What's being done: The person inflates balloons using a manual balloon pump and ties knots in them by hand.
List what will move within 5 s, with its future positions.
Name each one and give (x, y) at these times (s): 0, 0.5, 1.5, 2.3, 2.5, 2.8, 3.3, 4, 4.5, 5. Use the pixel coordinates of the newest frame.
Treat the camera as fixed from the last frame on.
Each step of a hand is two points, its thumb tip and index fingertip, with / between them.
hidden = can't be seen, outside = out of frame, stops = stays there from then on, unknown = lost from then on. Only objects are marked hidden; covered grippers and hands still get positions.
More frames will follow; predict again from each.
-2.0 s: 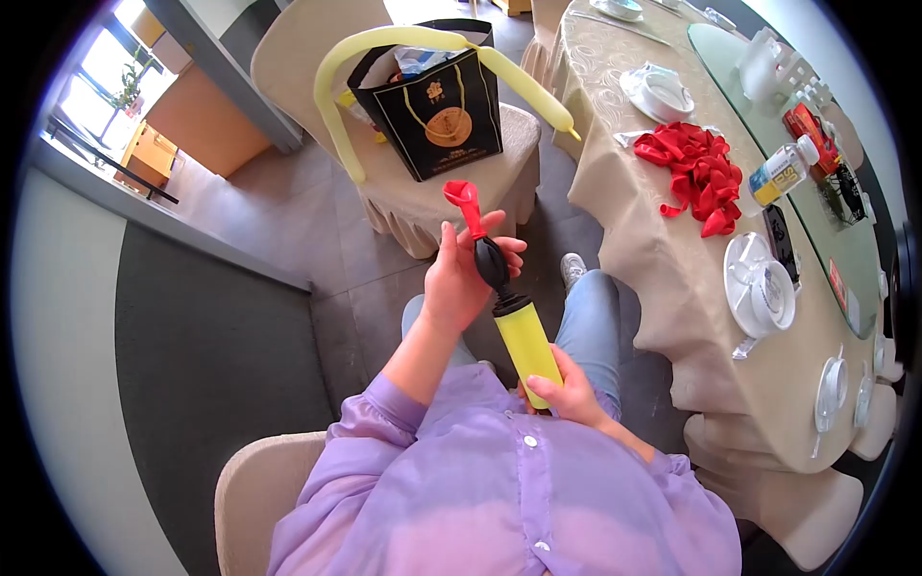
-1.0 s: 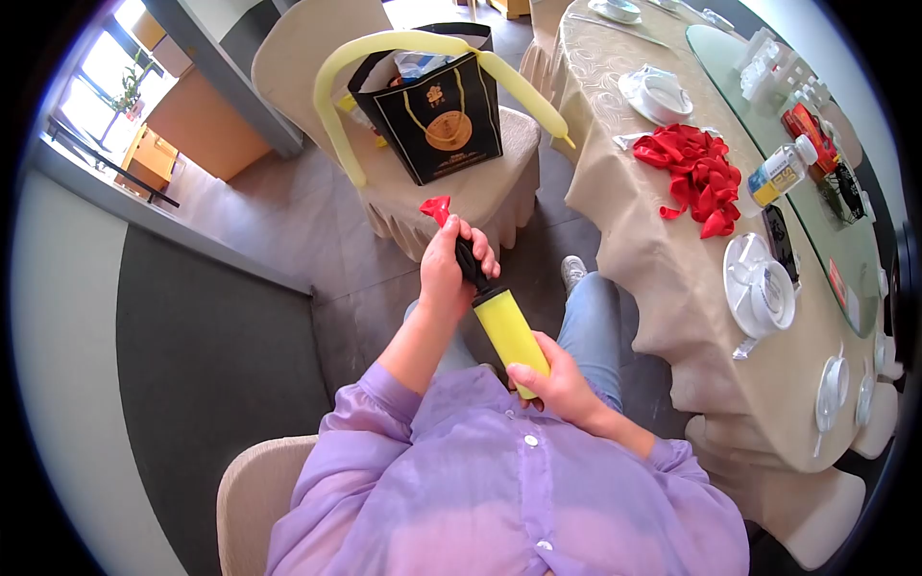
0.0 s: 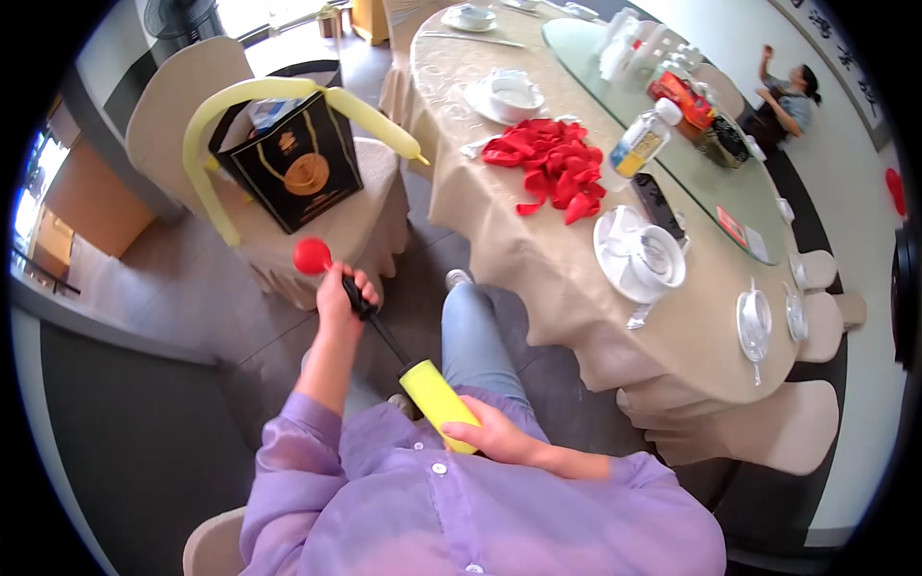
yellow and black balloon pump: (429, 392) (418, 360) (428, 395) (421, 398) (391, 367) (421, 394) (384, 361) (420, 392) (401, 379) (380, 378)
red balloon: (311, 256) (340, 278) (297, 265) (284, 285) (308, 290) (289, 305) (285, 279) (297, 272) (310, 306) (308, 286)
left hand: (344, 260)/(352, 271) (367, 280)/(377, 291) (335, 276)/(346, 285) (320, 291)/(330, 299) (340, 298)/(348, 306) (331, 296)/(340, 304) (335, 284)/(344, 292) (336, 283)/(345, 291) (339, 308)/(346, 315) (333, 305)/(343, 311)
right hand: (443, 417)/(440, 408) (432, 378)/(427, 383) (444, 418)/(444, 414) (434, 425)/(432, 412) (396, 396)/(399, 389) (425, 418)/(425, 407) (390, 392)/(397, 378) (431, 418)/(431, 418) (412, 399)/(415, 405) (388, 399)/(391, 401)

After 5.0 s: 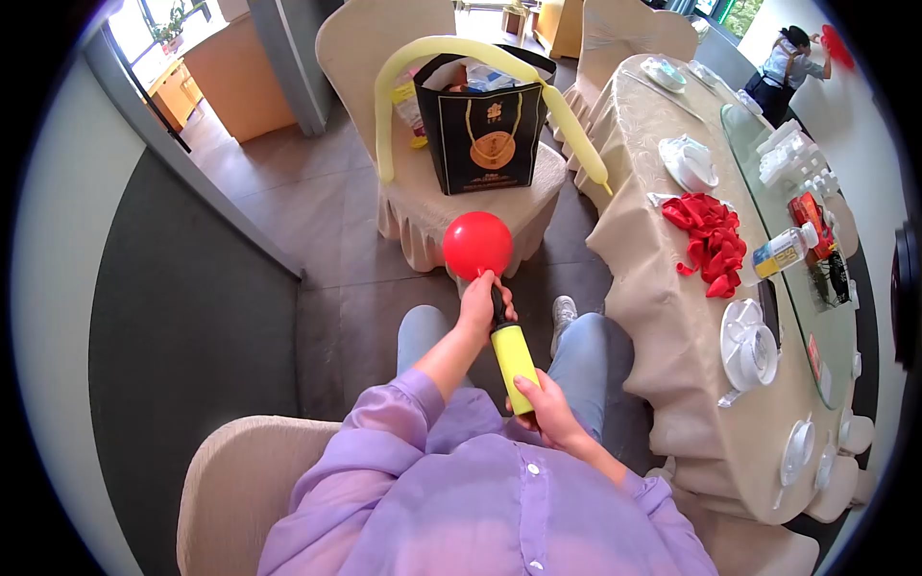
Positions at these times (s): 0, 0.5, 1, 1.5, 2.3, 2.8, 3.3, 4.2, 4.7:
yellow and black balloon pump: (511, 356) (527, 354) (507, 400) (505, 398) (490, 356) (495, 358) (489, 359) (515, 391) (518, 380)
red balloon: (477, 245) (476, 224) (535, 249) (548, 263) (452, 253) (429, 250) (430, 259) (421, 251) (425, 258)
left hand: (492, 272)/(499, 282) (512, 260)/(517, 273) (539, 312)/(542, 328) (520, 307)/(531, 320) (466, 265)/(475, 273) (449, 271)/(459, 278) (448, 277)/(457, 285) (440, 270)/(449, 279) (448, 278)/(455, 281)
right hand: (519, 377)/(514, 381) (537, 381)/(529, 383) (531, 293)/(519, 299) (535, 289)/(521, 297) (488, 389)/(484, 380) (504, 385)/(503, 385) (497, 384)/(496, 387) (532, 417)/(523, 415) (533, 405)/(528, 406)

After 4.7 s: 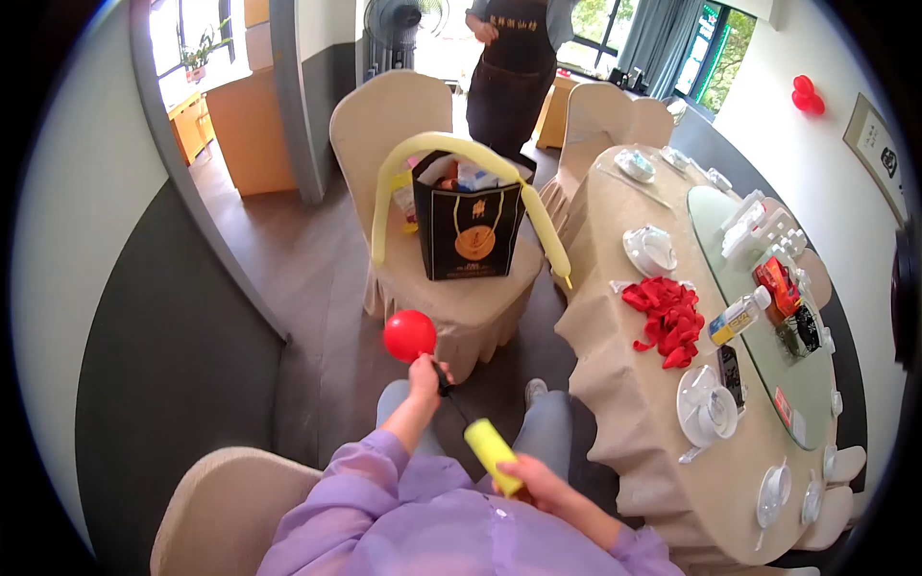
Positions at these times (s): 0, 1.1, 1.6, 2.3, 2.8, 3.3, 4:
yellow and black balloon pump: (487, 445) (501, 455) (518, 474) (502, 457) (522, 475) (502, 446) (509, 465)
red balloon: (409, 336) (435, 333) (441, 364) (435, 334) (425, 344) (435, 355) (427, 355)
left hand: (428, 354)/(434, 357) (452, 358)/(458, 362) (463, 379)/(468, 383) (457, 362)/(462, 367) (469, 364)/(475, 368) (476, 372)/(482, 377) (468, 373)/(474, 377)
right hand: (500, 463)/(495, 465) (514, 472)/(507, 474) (529, 483)/(522, 489) (514, 476)/(505, 480) (534, 491)/(523, 496) (508, 467)/(502, 465) (518, 480)/(510, 480)

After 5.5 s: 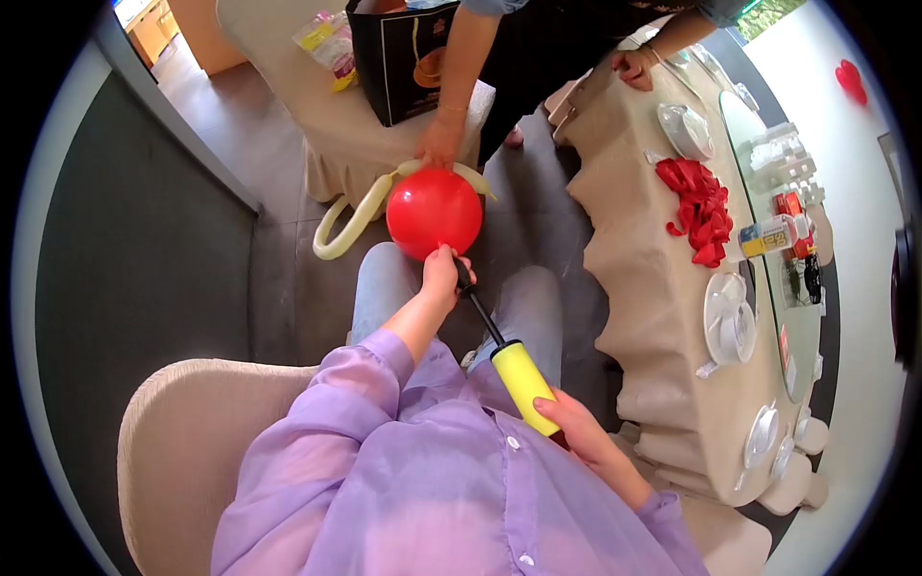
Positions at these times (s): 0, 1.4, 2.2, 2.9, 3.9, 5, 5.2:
yellow and black balloon pump: (519, 374) (487, 331) (487, 336) (533, 376) (582, 366) (551, 356) (550, 350)
red balloon: (434, 213) (438, 217) (486, 182) (750, 23) stops
red balloon: hidden hidden hidden hidden (533, 198) (544, 219) (522, 209)
left hand: (452, 247)/(458, 253) (458, 251)/(468, 261) (457, 221)/(468, 231) (499, 144)/(508, 155) (537, 214)/(546, 219) (543, 236)/(563, 253) (534, 223)/(554, 232)
right hand: (535, 386)/(523, 385) (498, 355)/(489, 354) (466, 289)/(470, 292) (529, 326)/(525, 321) (575, 335)/(566, 330) (542, 317)/(535, 315) (539, 314)/(533, 309)

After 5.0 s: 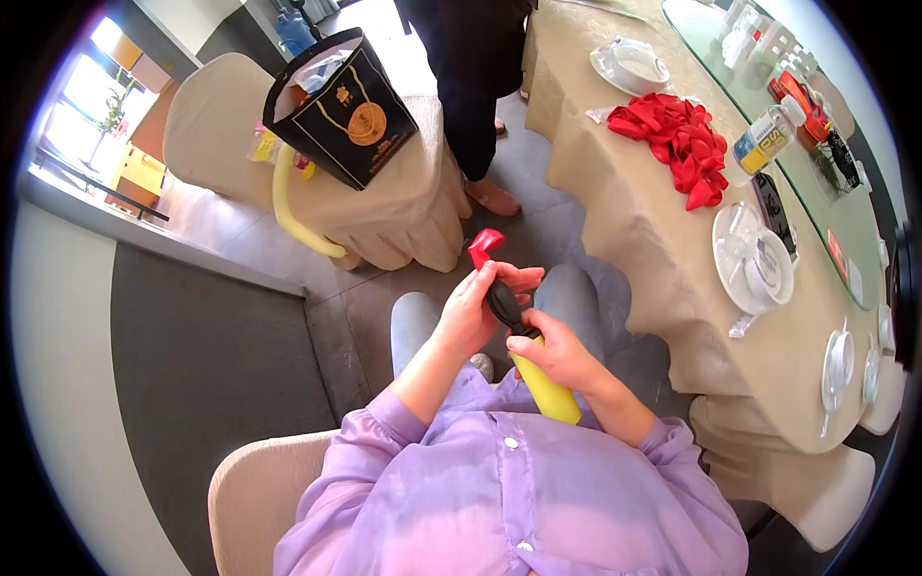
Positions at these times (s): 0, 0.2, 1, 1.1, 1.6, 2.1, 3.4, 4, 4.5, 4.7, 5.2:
yellow and black balloon pump: (536, 373) (532, 369) (525, 379) (524, 379) (471, 332) (470, 333) (494, 350) (518, 354) (493, 332) (539, 386) (503, 322)
red balloon: (484, 246) (456, 247) (452, 260) (458, 247) (407, 257) (404, 250) (408, 243) (422, 249) (406, 238) (419, 248) (426, 219)
left hand: (488, 263)/(517, 270) (472, 256)/(497, 254) (468, 273)/(491, 269) (472, 264)/(481, 281) (420, 256)/(429, 267) (428, 257)/(435, 266) (444, 257)/(448, 266) (461, 251)/(465, 260) (456, 248)/(460, 258) (462, 263)/(466, 273) (462, 233)/(467, 243)
right hand: (511, 341)/(514, 337) (506, 339)/(508, 333) (504, 347)/(496, 348) (505, 343)/(496, 344) (477, 361)/(486, 358) (480, 364)/(485, 367) (504, 380)/(503, 388) (531, 371)/(526, 376) (509, 368)/(503, 370) (544, 405)/(539, 405) (520, 363)/(519, 360)

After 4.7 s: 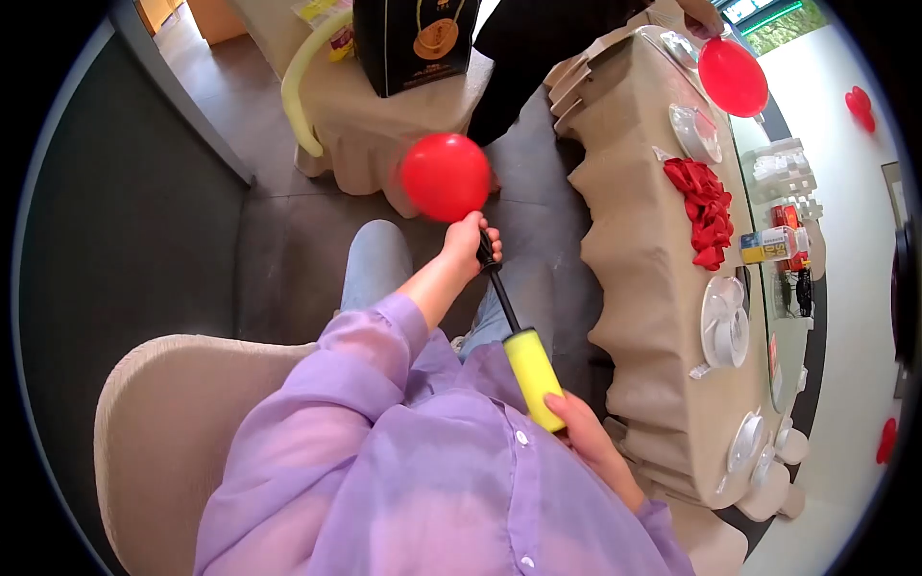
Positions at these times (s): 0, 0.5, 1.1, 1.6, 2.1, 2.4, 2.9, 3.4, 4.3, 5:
yellow and black balloon pump: (529, 361) (518, 286) (535, 356) (512, 292) (520, 312) (513, 277) (545, 349) (546, 317) (535, 244) (551, 221)
red balloon: (445, 177) (479, 152) (464, 146) (466, 151) (466, 136) (471, 147) (501, 124) (506, 127) (530, 74) (585, 56)
left hand: (481, 212)/(483, 223) (506, 183)/(508, 195) (499, 184)/(499, 194) (503, 195)/(502, 205) (509, 194)/(508, 204) (505, 182)/(505, 194) (529, 183)/(527, 191) (547, 188)/(545, 197) (554, 138)/(550, 151) (572, 116)/(568, 129)
right hand: (543, 382)/(528, 381) (534, 332)/(522, 329) (551, 380)/(538, 382) (520, 322)/(509, 325) (529, 348)/(516, 348) (522, 312)/(512, 315) (555, 383)/(541, 378) (551, 349)/(541, 347) (539, 275)/(527, 275) (559, 254)/(540, 252)

